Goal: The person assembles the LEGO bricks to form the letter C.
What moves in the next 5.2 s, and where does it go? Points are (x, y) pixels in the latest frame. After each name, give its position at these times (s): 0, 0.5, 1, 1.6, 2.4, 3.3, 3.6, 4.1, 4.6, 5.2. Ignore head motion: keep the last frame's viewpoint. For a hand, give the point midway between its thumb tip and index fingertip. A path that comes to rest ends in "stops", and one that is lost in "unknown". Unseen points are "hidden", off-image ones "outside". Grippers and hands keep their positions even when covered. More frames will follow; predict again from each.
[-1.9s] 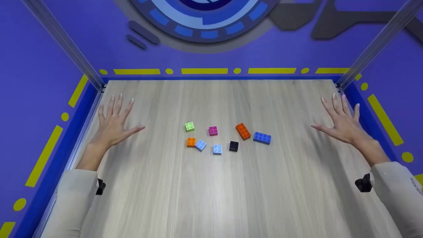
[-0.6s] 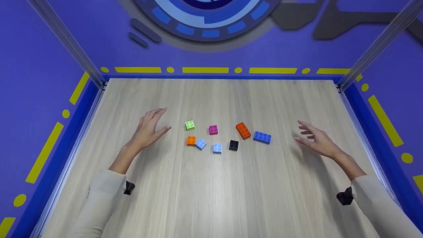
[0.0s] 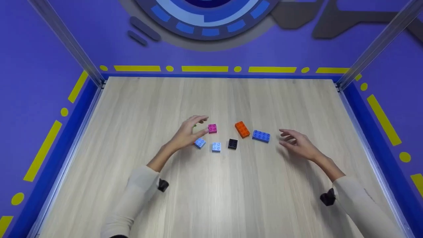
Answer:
long blue LEGO brick: (261, 136) (261, 136) (262, 137) (261, 144) (253, 151) (227, 162) stops
left hand: (212, 126) (249, 137) (259, 141) (257, 145) (247, 153) (222, 164) (220, 163) (221, 162) stops
right hand: (282, 139) (272, 141) (269, 141) (269, 149) (261, 156) (236, 166) (233, 166) (233, 163) (238, 153) (233, 146)

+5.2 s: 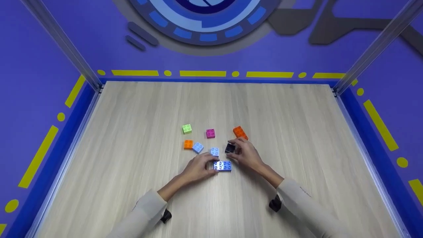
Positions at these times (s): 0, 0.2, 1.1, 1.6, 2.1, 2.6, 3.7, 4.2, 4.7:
black square LEGO brick: (230, 148) (231, 149) (236, 155) (233, 162) stops
left hand: (222, 168) (221, 168) (222, 168) (222, 168) (222, 168) (222, 168) (195, 147) stops
right hand: (231, 151) (230, 152) (236, 157) (233, 165) (232, 167) stops

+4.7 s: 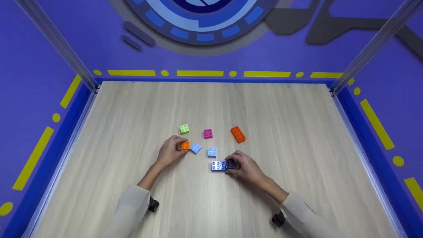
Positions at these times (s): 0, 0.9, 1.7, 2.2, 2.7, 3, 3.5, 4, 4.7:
orange square LEGO brick: (185, 145) (195, 147) (206, 159) (207, 160) (211, 163) stops
left hand: (190, 148) (200, 150) (211, 162) (213, 163) (216, 167) (216, 167) (216, 168) (216, 167) (201, 152)

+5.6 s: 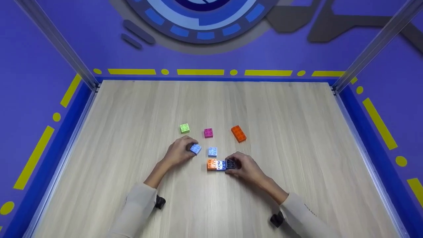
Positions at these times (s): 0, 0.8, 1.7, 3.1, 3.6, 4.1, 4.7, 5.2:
light blue square LEGO brick: (196, 149) (204, 150) (213, 161) stops
left hand: (199, 151) (207, 154) (216, 166) (216, 166) (217, 166) (216, 166) (209, 145) (209, 135)

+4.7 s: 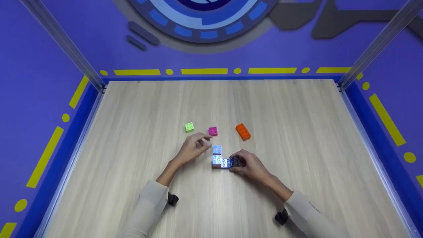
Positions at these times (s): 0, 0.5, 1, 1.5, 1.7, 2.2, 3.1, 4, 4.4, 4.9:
magenta square LEGO brick: (213, 131) (213, 131) (214, 133) (210, 137) (210, 141) (213, 150) (212, 159) stops
left hand: (213, 144) (214, 134) (215, 136) (212, 140) (212, 144) (215, 154) (217, 163) (217, 164) (217, 165) (212, 150)

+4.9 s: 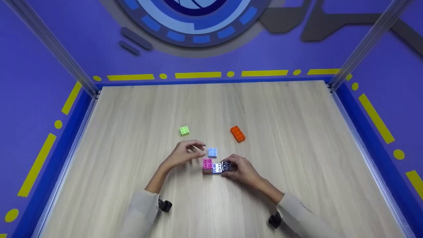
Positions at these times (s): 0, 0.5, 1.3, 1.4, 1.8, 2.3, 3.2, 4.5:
long blue LEGO brick: (217, 169) (217, 169) (217, 169) (217, 169) (216, 167) (216, 161) (216, 159) (218, 158)
light blue square LEGO brick: (212, 153) (212, 153) (213, 153) (213, 153) (209, 147) (206, 142) (207, 150) (208, 151)
left hand: (207, 153) (212, 154) (214, 156) (214, 155) (213, 151) (210, 145) (212, 154) (211, 156)
right hand: (224, 171) (224, 171) (224, 171) (224, 171) (224, 170) (224, 164) stops

